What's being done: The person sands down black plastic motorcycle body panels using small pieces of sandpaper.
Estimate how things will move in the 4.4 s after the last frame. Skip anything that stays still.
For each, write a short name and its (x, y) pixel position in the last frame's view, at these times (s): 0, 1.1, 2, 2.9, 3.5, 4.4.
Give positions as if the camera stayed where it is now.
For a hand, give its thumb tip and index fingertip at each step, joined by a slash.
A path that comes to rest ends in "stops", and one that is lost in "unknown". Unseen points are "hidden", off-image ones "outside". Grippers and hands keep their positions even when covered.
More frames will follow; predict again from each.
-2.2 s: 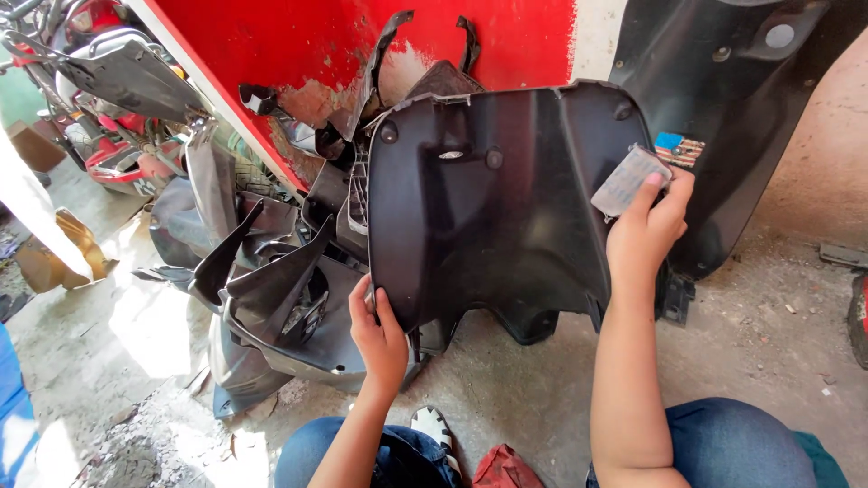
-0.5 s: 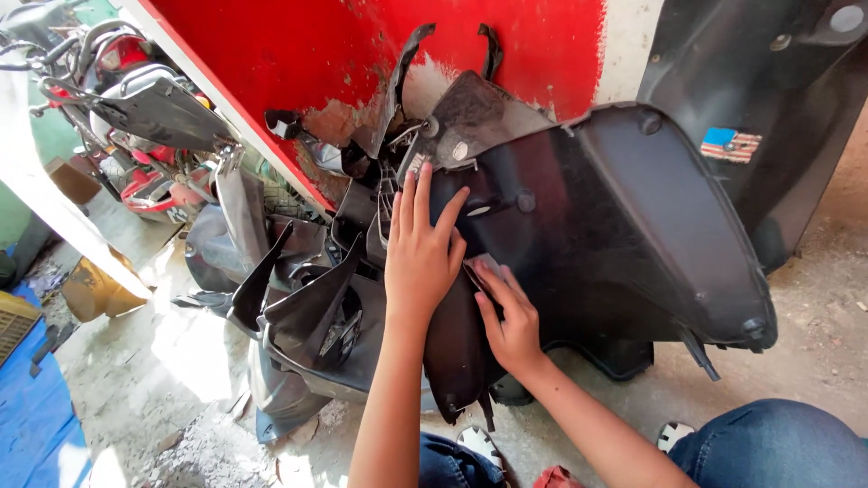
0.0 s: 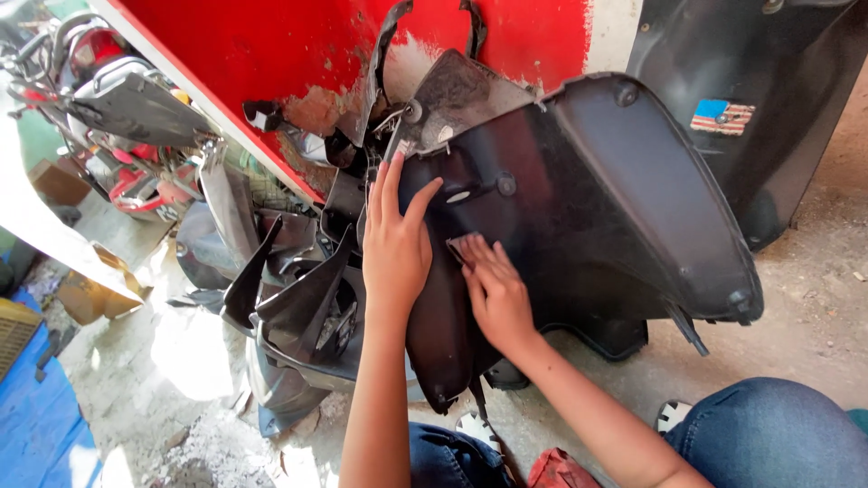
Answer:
small piece of sandpaper: (464, 249) (456, 222) (457, 224) (456, 270) (454, 291) (452, 332)
left hand: (419, 220)/(436, 178) (416, 214)/(427, 171) (416, 209)/(421, 168) (415, 201)/(413, 167) stops
right hand: (470, 269)/(463, 242) (462, 254)/(445, 217) (467, 253)/(451, 219) (471, 301)/(458, 264) (472, 321)/(458, 287) (472, 363)/(461, 320)

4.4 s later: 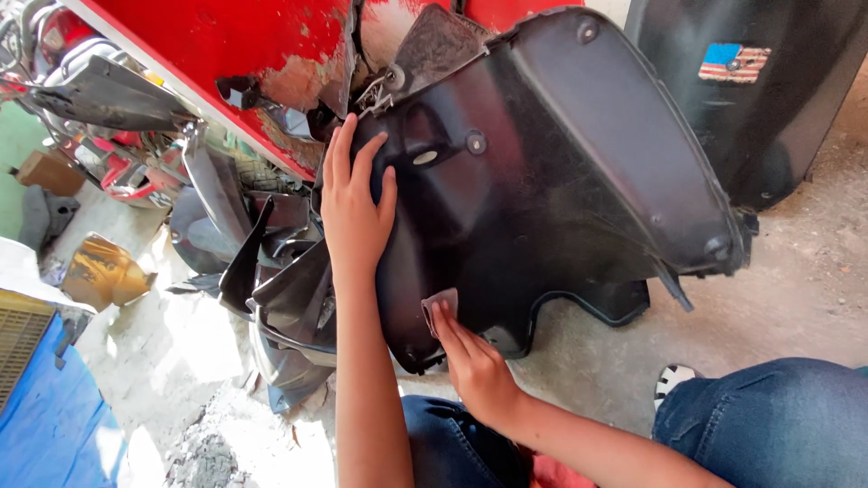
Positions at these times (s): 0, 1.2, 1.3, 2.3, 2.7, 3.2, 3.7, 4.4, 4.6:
small piece of sandpaper: (439, 310) (474, 224) (474, 207) (477, 191) stops
left hand: (388, 171)/(378, 137) (393, 174)/(386, 137) (393, 175)/(386, 138) (398, 180)/(389, 142) (396, 183)/(390, 143) stops
right hand: (462, 341)/(447, 297) (475, 242)/(459, 219) (476, 230)/(456, 208) (494, 217)/(469, 195) (479, 221)/(462, 199) (488, 228)/(462, 217) (485, 212)/(463, 186) stops

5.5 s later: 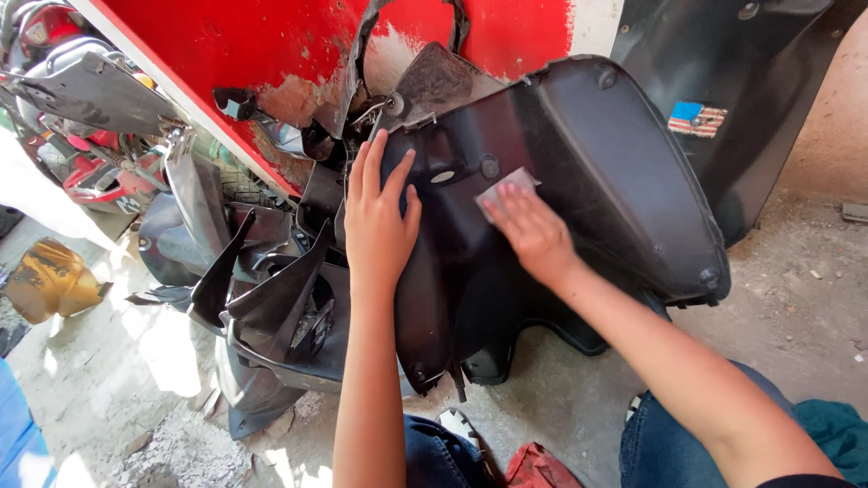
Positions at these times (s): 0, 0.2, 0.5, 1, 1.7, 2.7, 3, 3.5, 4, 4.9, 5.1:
small piece of sandpaper: (506, 194) (488, 215) (481, 231) (508, 195) (506, 207) (500, 203) (494, 216) (476, 246) (456, 250) (461, 244) (430, 240)
right hand: (504, 225)/(483, 202) (500, 241)/(475, 222) (499, 247)/(471, 227) (506, 233)/(480, 210) (503, 242)/(479, 222) (492, 238)/(477, 222) (494, 250)/(476, 234) (482, 260)/(475, 244) (466, 262)/(457, 250) (460, 268)/(451, 252) (452, 261)/(445, 242)

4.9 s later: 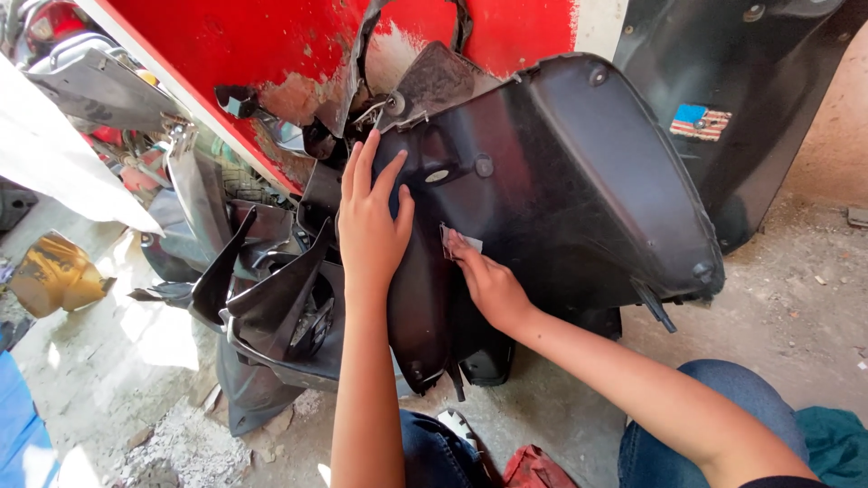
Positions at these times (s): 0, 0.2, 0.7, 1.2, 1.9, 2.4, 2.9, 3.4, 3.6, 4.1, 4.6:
black plastic motorcycle body panel: (532, 226) (535, 228) (539, 227) (536, 226) (534, 229) (535, 239) (537, 240) (537, 244) (537, 243) (549, 246) (553, 235)
small piece of sandpaper: (460, 244) (428, 240) (430, 210) (437, 206) (435, 226) (407, 266) (402, 215) (395, 206) (405, 185) (429, 178) (479, 141)
left hand: (403, 190)/(401, 154) (404, 187)/(401, 152) (401, 185)/(396, 149) (375, 191)/(388, 145) (338, 199)/(376, 148) (302, 221)/(368, 149) (301, 228)/(359, 147) (313, 230)/(363, 150) (320, 225)/(363, 150) (362, 220)/(373, 157) (438, 219)/(395, 157)
right hand: (459, 268)/(450, 253) (451, 261)/(444, 243) (446, 232)/(438, 208) (450, 227)/(432, 196) (463, 251)/(438, 219) (430, 318)/(407, 293) (409, 254)/(393, 234) (404, 241)/(388, 208) (409, 229)/(398, 190) (444, 209)/(414, 182) (478, 174)/(460, 135)

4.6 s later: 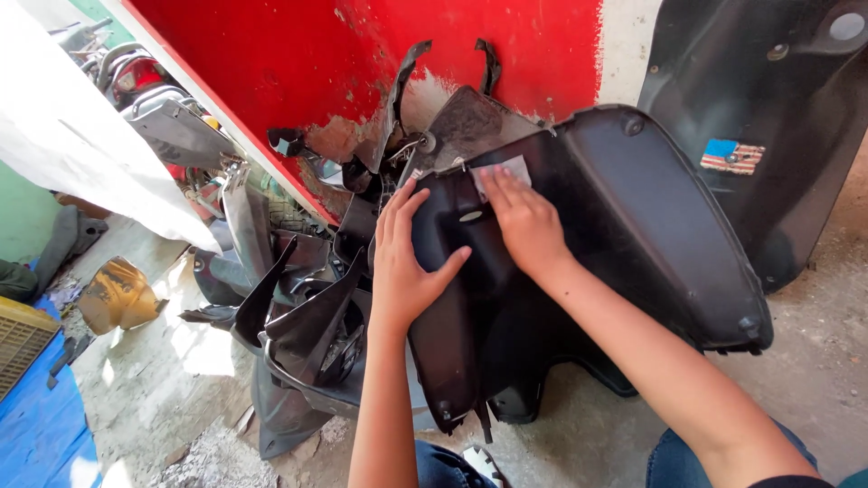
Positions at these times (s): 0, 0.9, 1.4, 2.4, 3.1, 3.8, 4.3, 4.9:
black plastic motorcycle body panel: (570, 266) (565, 266) (565, 262) (554, 254) stops
small piece of sandpaper: (500, 178) (507, 172) (493, 196) (516, 199) (498, 256) (458, 274) (463, 261) (451, 236)
left hand: (460, 248)/(422, 191) (450, 257)/(436, 202) (455, 253)/(438, 196) (446, 246)/(430, 188) (441, 245)/(426, 188) (438, 239)/(416, 181) (430, 218)/(413, 179) (426, 217)/(414, 180)
right hand: (500, 208)/(483, 172) (515, 200)/(493, 174) (517, 215)/(504, 187) (530, 224)/(510, 196) (517, 271)/(496, 249) (485, 296)/(466, 275) (485, 289)/(462, 261) (476, 264)/(454, 235)

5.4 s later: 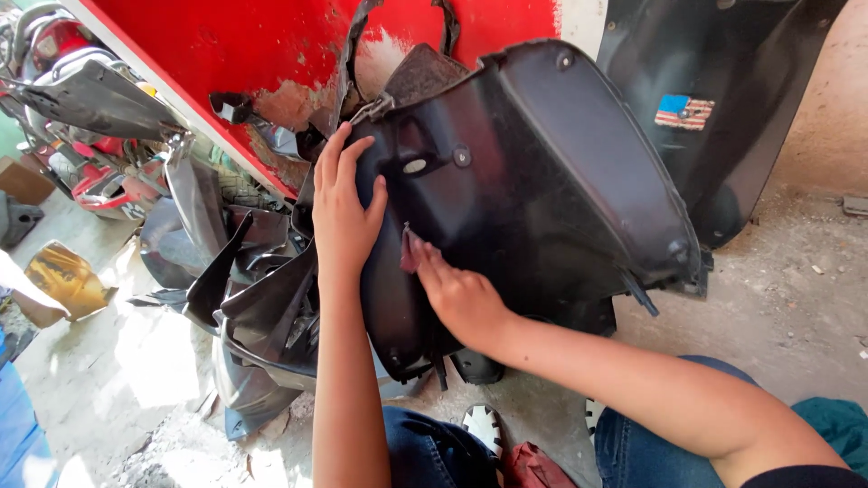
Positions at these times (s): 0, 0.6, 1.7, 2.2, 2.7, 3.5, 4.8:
black plastic motorcycle body panel: (510, 214) (508, 211) (499, 216) (490, 221) stops
small piece of sandpaper: (410, 249) (424, 258) (459, 209) (498, 163) (494, 174) (496, 138) hidden
left hand: (379, 181)/(365, 141) (378, 178)/(365, 140) (355, 210)/(335, 194) (410, 241)/(391, 188) (412, 255)/(396, 194) (413, 258)/(398, 200) (422, 269)/(402, 208)
right hand: (444, 286)/(425, 242) (456, 292)/(439, 250) (484, 235)/(468, 200) (502, 195)/(492, 165) (485, 212)/(493, 172) (505, 167)/(496, 129) (497, 132)/(491, 119)

